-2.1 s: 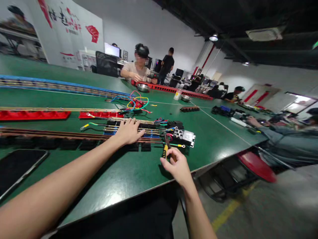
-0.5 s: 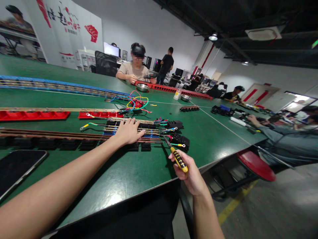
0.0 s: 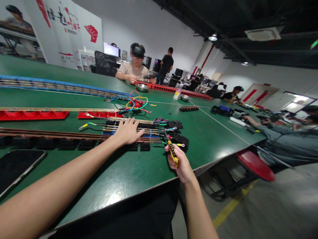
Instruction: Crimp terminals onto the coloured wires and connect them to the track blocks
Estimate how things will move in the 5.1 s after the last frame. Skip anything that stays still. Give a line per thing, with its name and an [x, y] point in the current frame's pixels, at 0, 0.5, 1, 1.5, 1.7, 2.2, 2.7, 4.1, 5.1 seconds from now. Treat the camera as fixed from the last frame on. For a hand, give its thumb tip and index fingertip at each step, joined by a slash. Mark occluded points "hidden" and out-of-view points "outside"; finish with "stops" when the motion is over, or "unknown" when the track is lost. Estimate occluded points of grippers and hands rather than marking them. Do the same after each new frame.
right hand: [172, 149]/[167, 149] [163, 154]/[169, 151] [159, 158]/[165, 150] [161, 159]/[165, 150] [165, 159]/[166, 151] [171, 159]/[169, 150] [173, 159]/[169, 151] [179, 155]/[178, 148] [175, 154]/[177, 152]

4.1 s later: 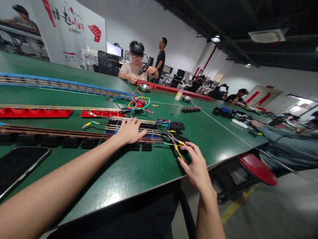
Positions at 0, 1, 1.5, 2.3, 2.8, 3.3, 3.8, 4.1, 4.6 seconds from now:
yellow-handled pliers: [177, 144] [174, 146] [173, 147] [177, 148] [176, 163] [174, 157] stops
green wire with yellow ring terminal: [178, 145] [178, 145] [178, 145] [178, 145] [178, 145] [178, 145] [175, 138] stops
right hand: [181, 156]/[181, 149] [178, 155]/[180, 153] [179, 149]/[174, 153] [183, 148]/[175, 150] [190, 160]/[178, 163] [175, 157]/[170, 160] [167, 166]/[170, 163] [168, 170]/[170, 165] [172, 171]/[172, 164]

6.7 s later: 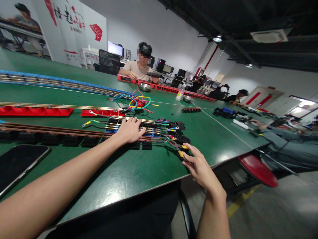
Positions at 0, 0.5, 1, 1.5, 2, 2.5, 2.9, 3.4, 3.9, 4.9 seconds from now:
yellow-handled pliers: [181, 149] [182, 148] [182, 148] [184, 147] [185, 149] [183, 154] [181, 157] [181, 157] [179, 159] [172, 158]
green wire with yellow ring terminal: [170, 139] [171, 141] [172, 142] [172, 143] [174, 144] stops
right hand: [184, 160]/[178, 155] [186, 158]/[179, 153] [189, 156]/[180, 151] [191, 155]/[182, 151] [191, 157]/[183, 153] [188, 165]/[181, 157] [185, 165]/[180, 159] [184, 160]/[181, 166] [185, 157]/[179, 163] [178, 155]/[175, 159]

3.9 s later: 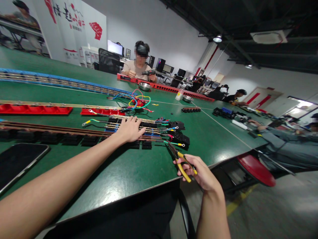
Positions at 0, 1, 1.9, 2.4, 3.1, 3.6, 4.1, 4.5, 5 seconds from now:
yellow-handled pliers: [178, 159] [171, 157] [174, 148] [170, 149] [165, 148] [165, 147] [166, 147] [169, 148] [172, 149]
black wired switch module: [181, 140] [181, 140] [181, 140] [181, 139] [185, 134] [187, 132] [187, 132] stops
right hand: [184, 156]/[178, 163] [178, 154]/[174, 159] [185, 144]/[176, 149] [170, 148]/[169, 151] [158, 155]/[166, 160] [158, 159]/[165, 160] [160, 159]/[165, 159] [164, 160]/[170, 157] [171, 161]/[175, 157]

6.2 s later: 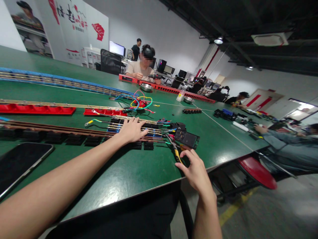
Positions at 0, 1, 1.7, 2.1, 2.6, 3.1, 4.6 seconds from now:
yellow-handled pliers: [177, 151] [177, 152] [176, 150] [178, 149] [181, 148] [179, 149] [176, 145]
left hand: [147, 130]/[145, 122] [148, 130]/[145, 122] [148, 130]/[145, 122] [147, 129]/[142, 126] stops
right hand: [178, 161]/[180, 159] [178, 163]/[180, 162] [175, 163]/[179, 163] [178, 158]/[181, 159] [186, 151]/[185, 153] [181, 153]/[177, 155] [177, 149]/[174, 154]

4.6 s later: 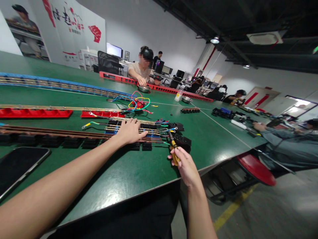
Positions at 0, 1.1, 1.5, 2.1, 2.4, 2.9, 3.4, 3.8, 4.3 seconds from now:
right hand: [174, 148]/[172, 154] [167, 157]/[170, 146] [167, 156]/[170, 146] [177, 157]/[174, 143] [180, 157]/[174, 144] [181, 157]/[174, 145] [180, 156]/[174, 145] [178, 157]/[173, 146] [172, 155]/[173, 146]

